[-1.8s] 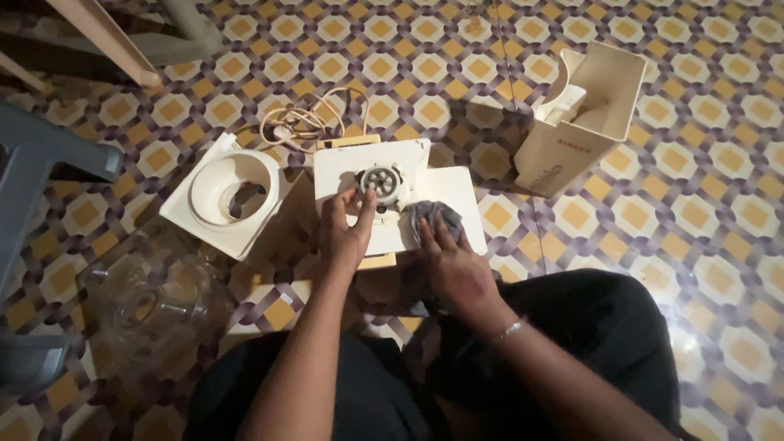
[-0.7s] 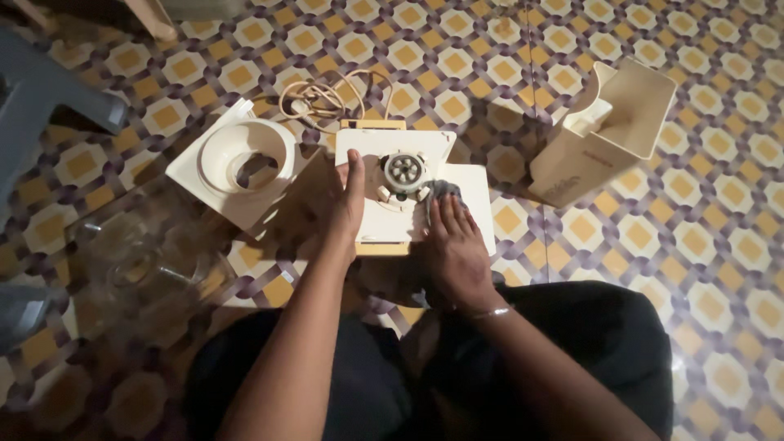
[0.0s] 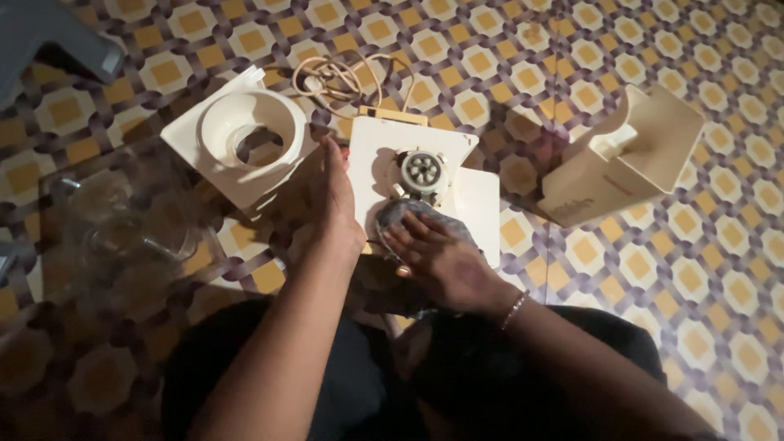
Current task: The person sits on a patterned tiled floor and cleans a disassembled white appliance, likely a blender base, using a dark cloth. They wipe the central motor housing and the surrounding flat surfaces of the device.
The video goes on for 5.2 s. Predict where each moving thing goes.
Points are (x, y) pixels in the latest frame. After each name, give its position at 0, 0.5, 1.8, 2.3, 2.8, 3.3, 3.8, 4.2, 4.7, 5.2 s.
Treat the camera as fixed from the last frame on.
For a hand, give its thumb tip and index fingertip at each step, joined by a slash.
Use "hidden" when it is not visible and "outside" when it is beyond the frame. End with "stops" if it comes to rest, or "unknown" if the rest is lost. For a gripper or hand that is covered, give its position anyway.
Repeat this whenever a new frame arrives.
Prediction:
dark grey cloth: (419, 243) (438, 241) (392, 233) (391, 238) (415, 290) (401, 268) (403, 244) (419, 264) (401, 262) (406, 235)
left hand: (323, 138)/(348, 146) (313, 141)/(338, 150) (301, 122)/(329, 125) (281, 137)/(309, 138) (288, 142)/(316, 145) (291, 140)/(330, 143) (304, 136)/(339, 137) (297, 145)/(329, 148) (292, 138)/(335, 136) (290, 146)/(323, 145)
right hand: (405, 273)/(386, 232) (376, 270)/(360, 223) (340, 236)/(361, 175) (349, 197)/(362, 154) (452, 266)/(433, 261) (406, 244)/(404, 214) (352, 219)/(352, 179) (423, 268)/(407, 237) (374, 260)/(378, 212) (345, 192)/(350, 153)

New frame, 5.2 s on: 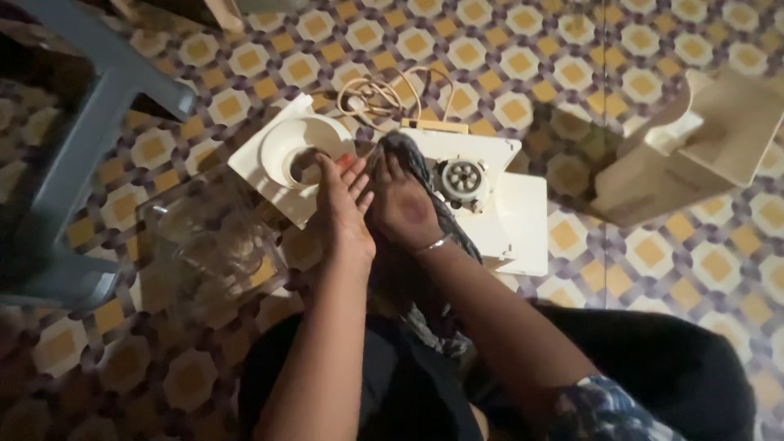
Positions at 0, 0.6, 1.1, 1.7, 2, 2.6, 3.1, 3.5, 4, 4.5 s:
dark grey cloth: (435, 239) (470, 275) (482, 273) (472, 271) (475, 277) (478, 276) (513, 269) (486, 261) stops
left hand: (317, 160)/(350, 156) (419, 200)/(391, 190) (448, 211)/(403, 188) (447, 203)/(403, 182) (442, 199)/(403, 183) (440, 201)/(404, 184) (442, 200)/(403, 188) (441, 195)/(407, 181) (442, 194)/(409, 179) (451, 206)/(410, 176)
right hand: (373, 199)/(376, 161) (476, 278)/(480, 232) (476, 267)/(506, 226) (476, 250)/(494, 204) (481, 270)/(493, 225) (493, 263)/(496, 214) (554, 255)/(537, 234) (424, 241)/(493, 188) (430, 262)/(486, 204) (469, 258)/(486, 221)

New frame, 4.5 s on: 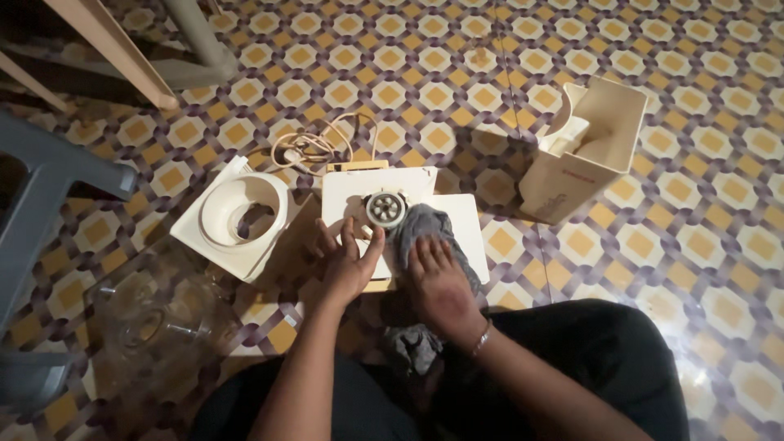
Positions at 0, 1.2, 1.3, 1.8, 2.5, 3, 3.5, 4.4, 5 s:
dark grey cloth: (425, 279) (426, 237) (428, 239) (428, 253) (435, 250) (437, 256) (439, 244) (433, 251) (444, 258)
left hand: (382, 236)/(347, 216) (410, 267)/(343, 217) (412, 266)/(344, 214) (406, 268)/(342, 217) (406, 267)/(339, 213) (410, 268)/(345, 217) (410, 268)/(345, 218) (410, 276)/(347, 218) (415, 275)/(348, 222)
right hand: (407, 280)/(415, 244) (401, 200)/(406, 203) (404, 203)/(409, 204) (400, 197)/(402, 196) (428, 180)/(427, 179) (396, 165)/(402, 157) (423, 217)/(418, 198) (432, 252)/(429, 230) (397, 205)/(404, 181)

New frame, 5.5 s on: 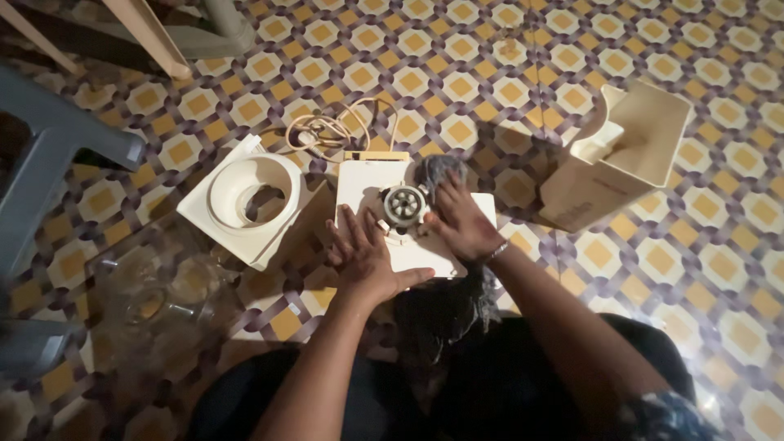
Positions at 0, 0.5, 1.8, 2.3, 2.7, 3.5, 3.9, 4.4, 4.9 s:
dark grey cloth: (459, 263) (466, 249) (472, 266) (433, 266) (436, 281) (419, 256) (417, 249) (420, 256) (417, 257)
left hand: (432, 276)/(363, 211) (432, 282)/(366, 209) (415, 276)/(364, 202) (381, 208)/(352, 191) (376, 201)/(353, 192) (396, 254)/(376, 191) (400, 245)/(376, 190) (390, 237)/(373, 194) (388, 234)/(376, 196)
right hand: (425, 216)/(436, 184) (438, 191)/(441, 178) (492, 222)/(490, 222) (382, 253)/(439, 213) (410, 264)/(435, 231) (401, 220)/(405, 194) (409, 230)/(405, 199) (432, 249)/(417, 232) (381, 204)/(382, 189)

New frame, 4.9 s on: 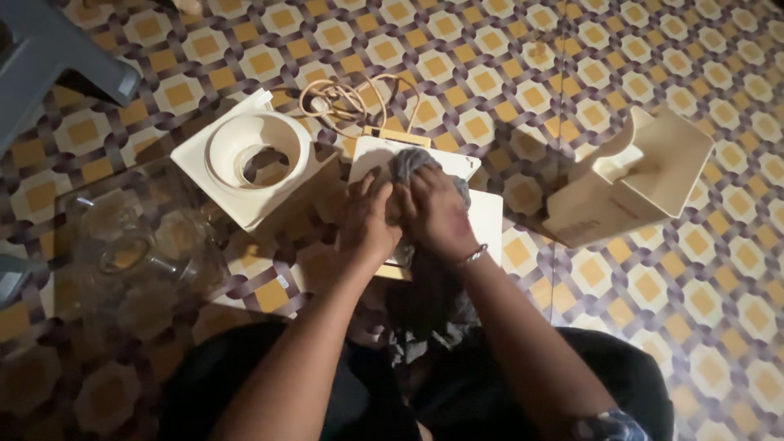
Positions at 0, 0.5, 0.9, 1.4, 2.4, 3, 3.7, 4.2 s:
dark grey cloth: (429, 251) (437, 274) (433, 252) (432, 265) (441, 260) (448, 304) (317, 313) (361, 237)
left hand: (397, 223)/(392, 182) (402, 224)/(396, 176) (394, 224)/(393, 181) (397, 228)/(396, 178) (415, 218)/(397, 183) (417, 227)/(404, 217) (251, 235)/(284, 226) (379, 227)/(381, 203)
right hand: (401, 190)/(404, 175) (442, 250)/(437, 241) (408, 201)/(418, 188) (433, 245)/(430, 236) (428, 210)/(446, 191) (478, 289)/(467, 265) (481, 276)/(476, 291) (450, 225)/(457, 196)

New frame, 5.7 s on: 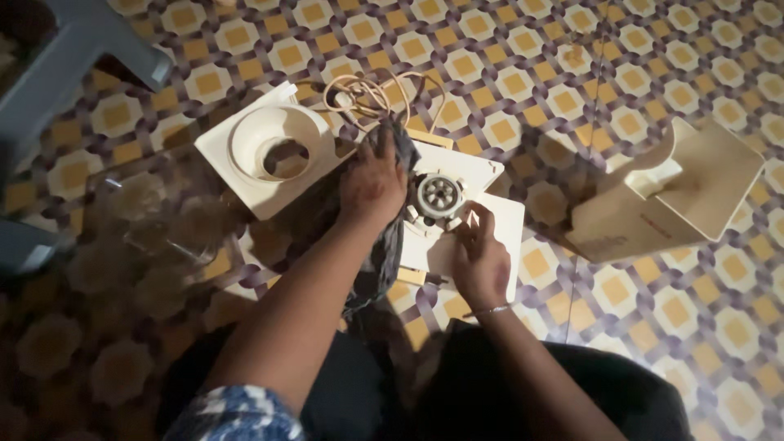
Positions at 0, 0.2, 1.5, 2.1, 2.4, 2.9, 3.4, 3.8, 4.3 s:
dark grey cloth: (380, 218) (386, 209) (380, 224) (374, 222) (367, 248) (332, 251) (405, 269) (384, 255) (388, 245)
left hand: (402, 167)/(381, 122) (404, 137)/(384, 116) (400, 151)/(378, 144) (391, 166)/(373, 153) (373, 217)/(355, 204) (331, 224)/(252, 208) (418, 257)/(355, 233) (414, 248)/(367, 213) (386, 208)/(364, 174)

